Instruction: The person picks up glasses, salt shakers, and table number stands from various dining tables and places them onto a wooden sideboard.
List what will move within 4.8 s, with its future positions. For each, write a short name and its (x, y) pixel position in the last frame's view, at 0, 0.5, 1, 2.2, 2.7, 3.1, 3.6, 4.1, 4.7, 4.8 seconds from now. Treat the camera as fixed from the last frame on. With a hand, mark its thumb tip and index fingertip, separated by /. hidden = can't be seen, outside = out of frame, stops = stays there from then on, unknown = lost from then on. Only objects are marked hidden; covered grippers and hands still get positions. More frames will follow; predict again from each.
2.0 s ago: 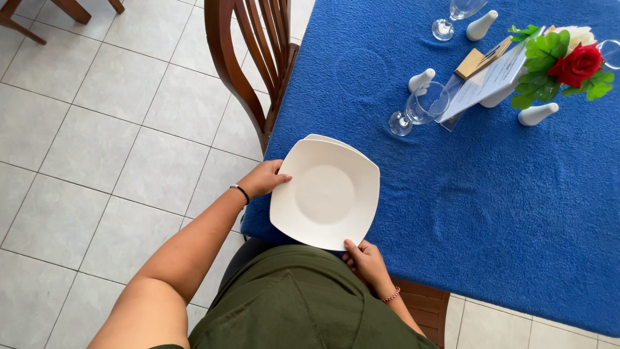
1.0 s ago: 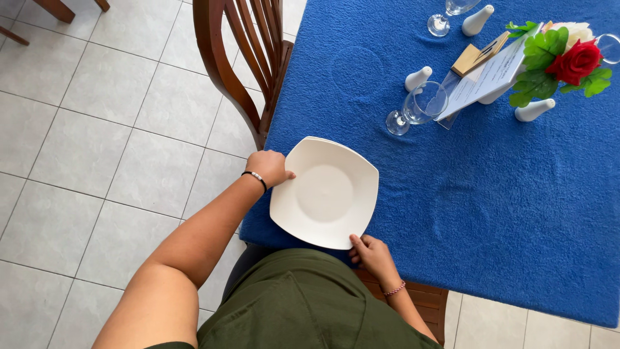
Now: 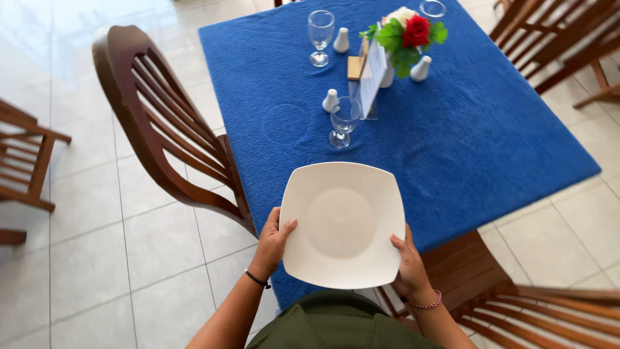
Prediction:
stack of white square plates: (342, 225) (409, 266) outside outside outside outside outside outside hidden hidden
left hand: (295, 220)/(295, 214) (379, 215)/(378, 212) outside outside outside outside outside outside unknown
right hand: (391, 238)/(387, 220) (440, 332)/(448, 307) outside outside outside outside outside outside unknown

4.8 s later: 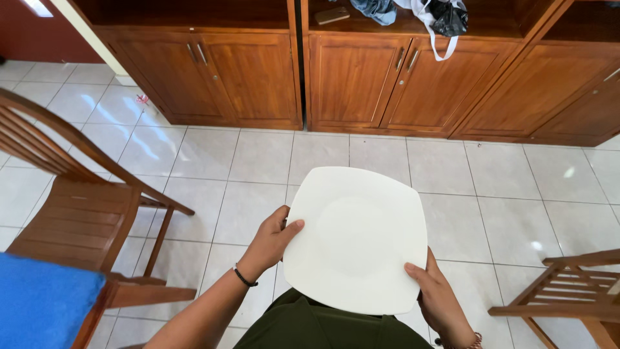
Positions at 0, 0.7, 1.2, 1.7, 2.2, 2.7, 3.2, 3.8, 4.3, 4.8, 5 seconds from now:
stack of white square plates: (356, 239) (374, 22) outside outside outside outside outside outside outside hidden hidden
left hand: (302, 219)/(297, 224) (327, 45)/(324, 58) outside outside outside outside outside outside outside outside (337, 41)/(298, 44)
right hand: (408, 265)/(414, 245) (422, 61)/(413, 66) outside outside outside outside outside outside outside outside (244, 41)/(233, 51)

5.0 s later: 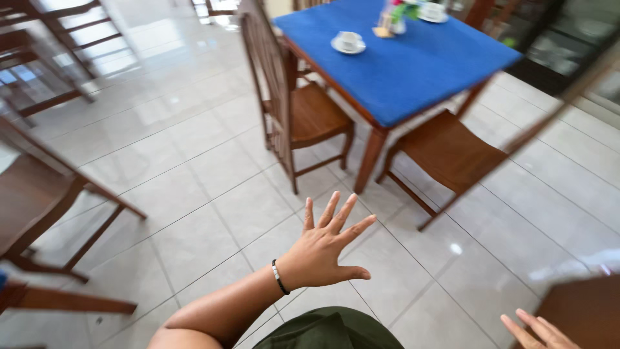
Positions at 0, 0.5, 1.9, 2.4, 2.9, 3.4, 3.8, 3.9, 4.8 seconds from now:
left hand: (368, 283)/(372, 221) (239, 203)/(212, 173) (147, 120)/(128, 110) (115, 132)/(94, 129) (87, 105)/(67, 91) (134, 68)/(119, 55) (141, 61)/(121, 55) (143, 55)/(123, 49) (66, 16)/(44, 14)
right hand: (515, 338)/(500, 312) (356, 209)/(350, 191) (226, 99)/(220, 86) (136, 107)/(120, 101) (130, 89)/(120, 79) (212, 63)/(210, 58) (151, 24)/(142, 22) (150, 18)/(140, 16) outside

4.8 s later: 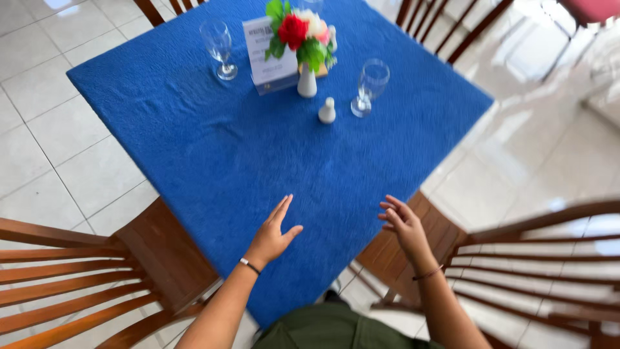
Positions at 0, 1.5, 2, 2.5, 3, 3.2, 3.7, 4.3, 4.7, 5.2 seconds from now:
white salt shaker: (327, 111) (112, 24) outside outside outside hidden hidden hidden hidden hidden
clear stemmed glass: (370, 86) (210, 41) (40, 98) outside outside outside hidden hidden hidden hidden
left hand: (301, 230)/(289, 198) (161, 83)/(152, 78) (42, 214)/(16, 222) outside outside outside outside unknown
right hand: (387, 211)/(386, 197) (222, 82)/(220, 82) (79, 134)/(77, 137) outside outside outside outside unknown

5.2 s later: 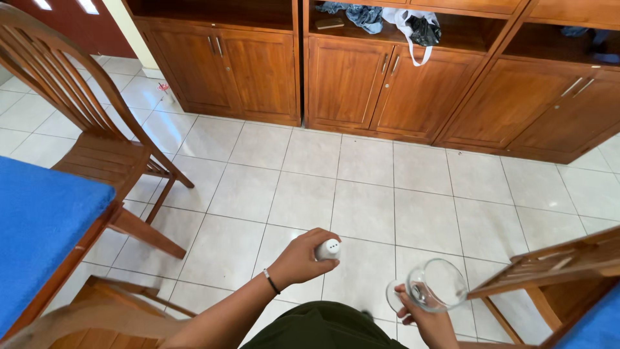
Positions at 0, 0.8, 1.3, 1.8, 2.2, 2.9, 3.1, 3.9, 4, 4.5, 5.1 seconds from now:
white salt shaker: (328, 250) (352, 93) (370, 12) outside outside outside outside outside outside outside outside
clear stemmed glass: (430, 288) (426, 77) outside outside outside outside outside outside outside outside outside
left hand: (336, 264)/(338, 244) (360, 99)/(359, 92) (377, 17)/(375, 9) outside outside outside outside outside outside outside outside
right hand: (403, 295)/(400, 294) (409, 92)/(407, 97) (464, 0)/(459, 8) outside outside outside outside outside outside outside outside

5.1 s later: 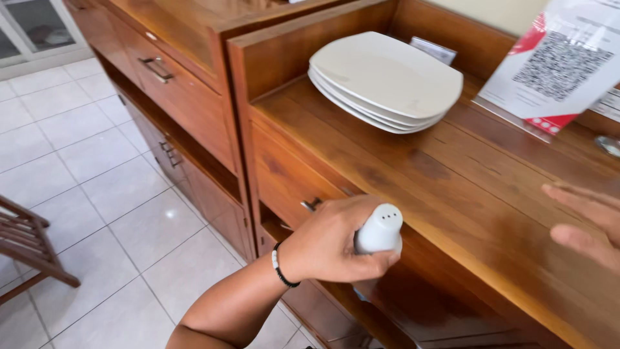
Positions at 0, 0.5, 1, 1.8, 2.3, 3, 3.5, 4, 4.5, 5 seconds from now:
white salt shaker: (380, 231) (178, 230) (187, 157) (265, 55) outside outside outside outside outside outside
left hand: (390, 260)/(387, 232) (204, 253)/(199, 195) (177, 193)/(158, 139) (211, 59)/(198, 13) outside outside (267, 3)/outside (268, 1)/outside (271, 1)/outside (263, 14)/outside
right hand: (555, 232)/(552, 184) (208, 256)/(218, 211) (202, 164)/(196, 159) (279, 86)/(280, 76) outside (432, 10)/(454, 14) (431, 5)/outside (434, 8)/outside outside (364, 42)/(392, 33)

